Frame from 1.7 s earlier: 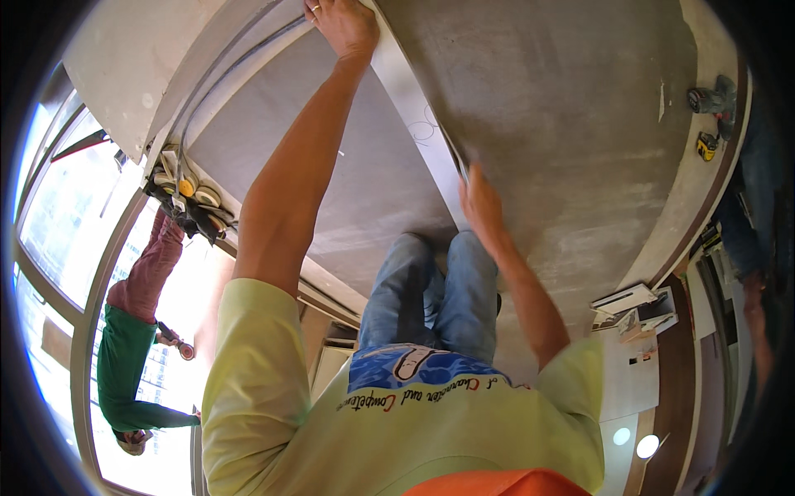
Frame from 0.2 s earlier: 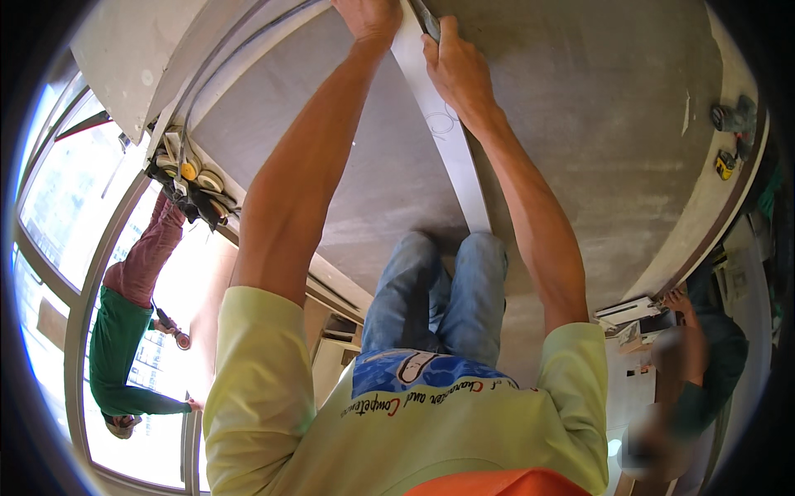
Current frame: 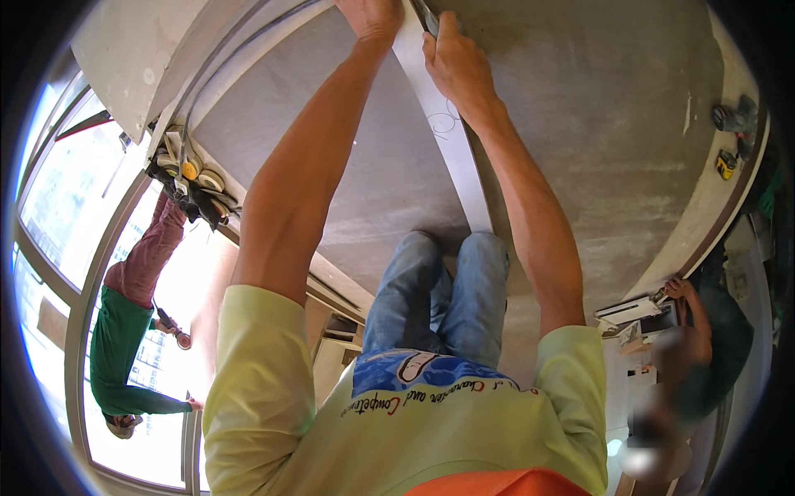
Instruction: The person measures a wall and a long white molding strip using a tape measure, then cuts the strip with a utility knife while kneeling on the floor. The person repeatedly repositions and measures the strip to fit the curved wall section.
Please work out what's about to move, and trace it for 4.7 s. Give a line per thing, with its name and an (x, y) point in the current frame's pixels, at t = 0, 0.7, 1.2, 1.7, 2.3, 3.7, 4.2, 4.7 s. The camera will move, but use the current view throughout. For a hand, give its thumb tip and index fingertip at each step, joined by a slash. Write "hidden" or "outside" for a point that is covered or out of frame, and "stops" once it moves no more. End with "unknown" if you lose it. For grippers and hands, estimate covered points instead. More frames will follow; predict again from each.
gray utility knife: (430, 21) (480, 131) (433, 16) (426, 17) (467, 78) (474, 148) (429, 18) (428, 16)
right hand: (423, 38)/(444, 35) (475, 149)/(487, 141) (428, 34)/(446, 36) (421, 38)/(440, 31) (464, 104)/(478, 99) (469, 160)/(484, 152) (423, 35)/(440, 33) (422, 33)/(441, 31)

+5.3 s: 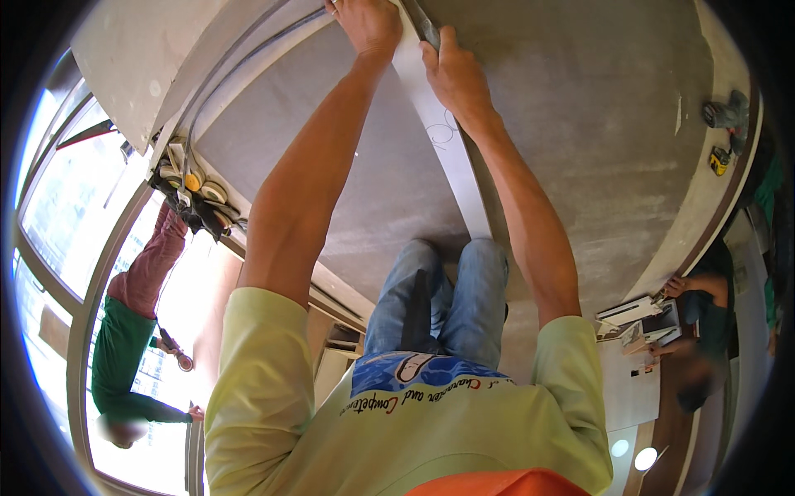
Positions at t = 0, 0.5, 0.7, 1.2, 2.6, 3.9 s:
gray utility knife: (427, 31) (429, 32) (465, 125) (434, 34) (678, 75) (727, 85)
left hand: outside outside outside outside outside (360, 1)/outside
right hand: (421, 49)/(439, 45) (424, 51)/(442, 44) (460, 133)/(473, 120) (429, 51)/(446, 48) (663, 67)/(674, 69) (717, 84)/(721, 89)

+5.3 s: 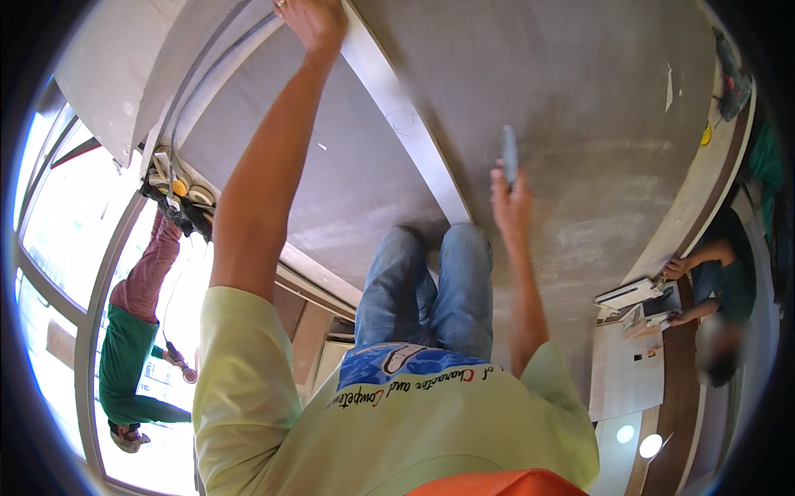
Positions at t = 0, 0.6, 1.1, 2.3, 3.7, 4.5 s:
long white molding strip: (404, 120) (413, 128) (413, 119) (425, 140) (419, 130) (419, 129)
gray utility knife: (511, 156) (468, 161) (451, 150) (454, 154) (451, 140) (434, 101)
left hand: outside (390, 77)/(376, 53) (444, 191)/(431, 140) stops
right hand: (500, 170)/(503, 164) (464, 177)/(472, 164) (450, 166)/(459, 159) (456, 178)/(464, 170) (456, 161)/(464, 153) (438, 124)/(450, 111)

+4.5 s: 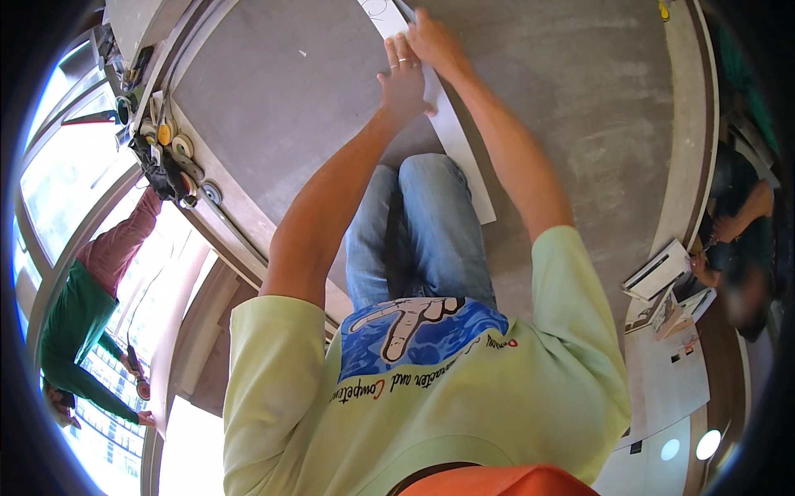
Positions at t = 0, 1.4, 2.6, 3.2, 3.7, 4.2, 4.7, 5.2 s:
long white molding strip: (395, 35) (402, 42) (401, 22) (386, 26) (384, 28) (382, 26) (380, 25) (390, 25)
gray utility knife: (407, 12) (479, 152) (416, 9) (663, 48) (689, 44) (740, 116) (696, 51) (543, 120)
right hand: (413, 31)/(424, 25) (483, 169)/(491, 164) (414, 39)/(427, 31) (647, 39)/(658, 45) (673, 45)/(680, 58) (721, 103)/(724, 104) (684, 50)/(689, 51) (538, 108)/(546, 110)

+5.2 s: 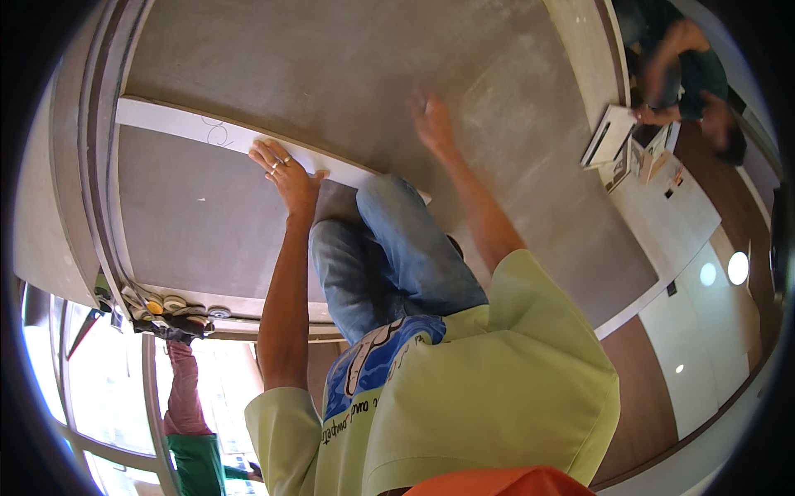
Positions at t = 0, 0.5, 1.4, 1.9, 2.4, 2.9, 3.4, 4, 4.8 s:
long white molding strip: (238, 139) (239, 140) (299, 163) (299, 163) (299, 163) (288, 147) (284, 114) (440, 53) (421, 54)
gray utility knife: (419, 102) (411, 137) (407, 109) (485, 194) hidden hidden hidden hidden hidden
left hand: (325, 169)/(269, 139) (322, 170)/(265, 139) (297, 249)/(268, 245) (314, 271)/(295, 263) (328, 270)/(309, 262) (322, 257)/(307, 255) (318, 261)/(306, 259) (344, 176)/(331, 166) (344, 88)/(333, 75)
right hand: (407, 97)/(417, 87) (402, 146)/(417, 133) (412, 131)/(425, 111) (473, 205)/(485, 200) (502, 210)/(518, 202) (381, 189)/(389, 165) (401, 173)/(410, 149) (512, 162)/(525, 143) (512, 1)/outside

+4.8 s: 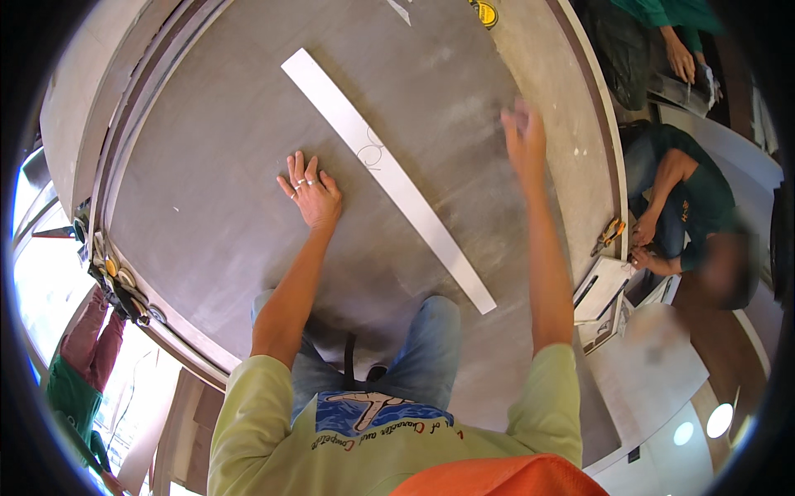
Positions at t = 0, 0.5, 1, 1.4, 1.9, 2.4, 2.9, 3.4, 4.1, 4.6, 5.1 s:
yellow and black tape measure: (487, 14) (491, 12) (548, 176) (426, 342) (424, 378) (451, 400) (461, 400) (470, 383) (520, 348) (500, 379) (506, 404)
left hand: (320, 173)/(313, 157) (325, 179)/(319, 163) (333, 173)/(324, 159) (334, 185)/(318, 168) (416, 363)/(406, 345) (434, 382)/(423, 371) (450, 394)/(445, 383) (403, 398)/(398, 394) (298, 413)/(293, 396) (430, 398)/(428, 381) (439, 410)/(440, 401)
right hand: (502, 119)/(518, 108) (490, 13)/(504, 18) (581, 177)/(576, 161) (448, 308)/(434, 297) (421, 354)/(410, 334) (441, 393)/(434, 373) (451, 402)/(446, 393) (463, 397)/(456, 386) (520, 380)/(516, 366) (492, 388)/(489, 374) (492, 403)/(488, 389)

